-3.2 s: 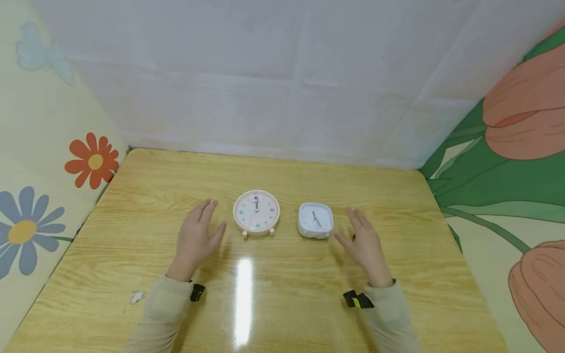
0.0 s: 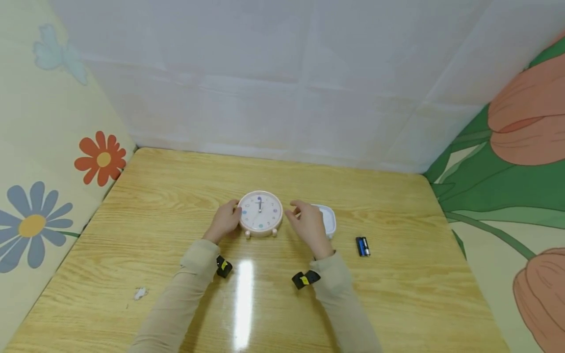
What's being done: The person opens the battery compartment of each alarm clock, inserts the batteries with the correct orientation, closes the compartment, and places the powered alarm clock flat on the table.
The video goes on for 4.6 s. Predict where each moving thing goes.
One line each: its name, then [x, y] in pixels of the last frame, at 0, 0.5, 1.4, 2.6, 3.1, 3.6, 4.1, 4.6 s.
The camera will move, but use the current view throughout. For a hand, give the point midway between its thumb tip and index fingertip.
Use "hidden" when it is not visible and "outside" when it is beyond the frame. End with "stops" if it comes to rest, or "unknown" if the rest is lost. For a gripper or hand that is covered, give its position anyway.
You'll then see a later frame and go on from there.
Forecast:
right hand: [290, 207] [284, 206] [280, 210] [279, 207] [279, 203] [277, 200] stops

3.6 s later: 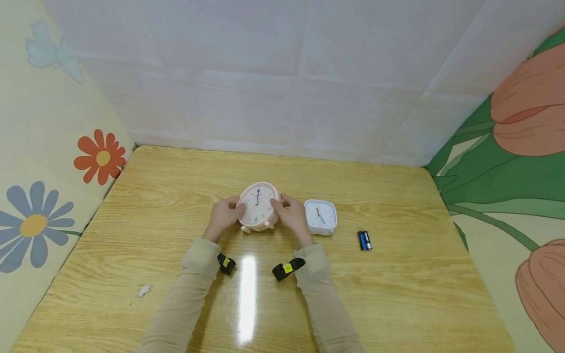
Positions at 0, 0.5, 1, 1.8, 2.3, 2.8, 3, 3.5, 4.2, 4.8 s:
right hand: [277, 196] [278, 194] [276, 194] [274, 192] [273, 191] [268, 192] [266, 192] [263, 192] [263, 195] [260, 200]

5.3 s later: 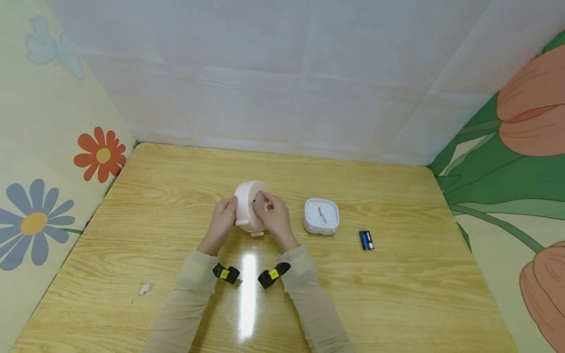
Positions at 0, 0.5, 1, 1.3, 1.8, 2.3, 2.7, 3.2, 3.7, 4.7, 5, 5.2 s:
right hand: [258, 199] [259, 202] [261, 205] [262, 205] [262, 206] [266, 208] [270, 208] [274, 209] stops

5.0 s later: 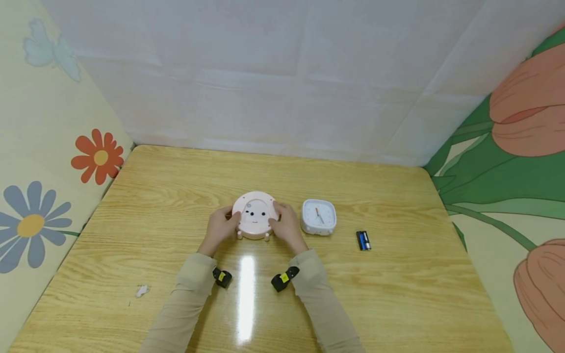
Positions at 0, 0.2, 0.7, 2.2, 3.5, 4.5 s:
right hand: [273, 210] [273, 210] [267, 213] [254, 223] [257, 221] [262, 220]

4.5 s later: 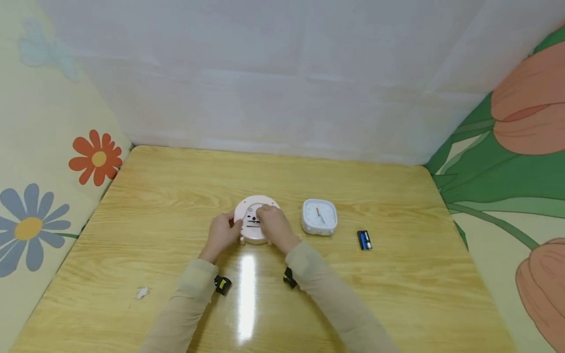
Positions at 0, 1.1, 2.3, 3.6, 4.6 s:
pink battery compartment cover: [254, 225] [251, 226] [261, 219] [272, 221] [291, 236]
right hand: [262, 220] [246, 225] [257, 211] [273, 217] [291, 233]

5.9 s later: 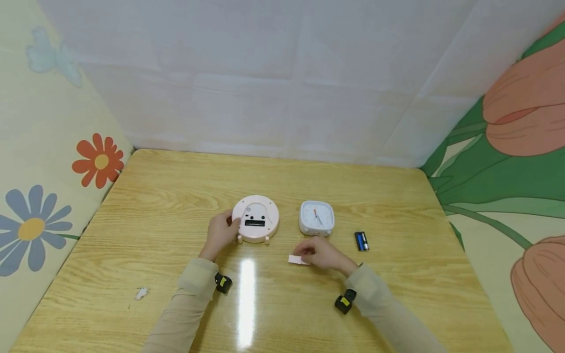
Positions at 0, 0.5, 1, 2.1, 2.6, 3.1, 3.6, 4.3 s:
right hand: [300, 260] [302, 264] [302, 262] [316, 256] [333, 251] [350, 246] [360, 241] [363, 243]

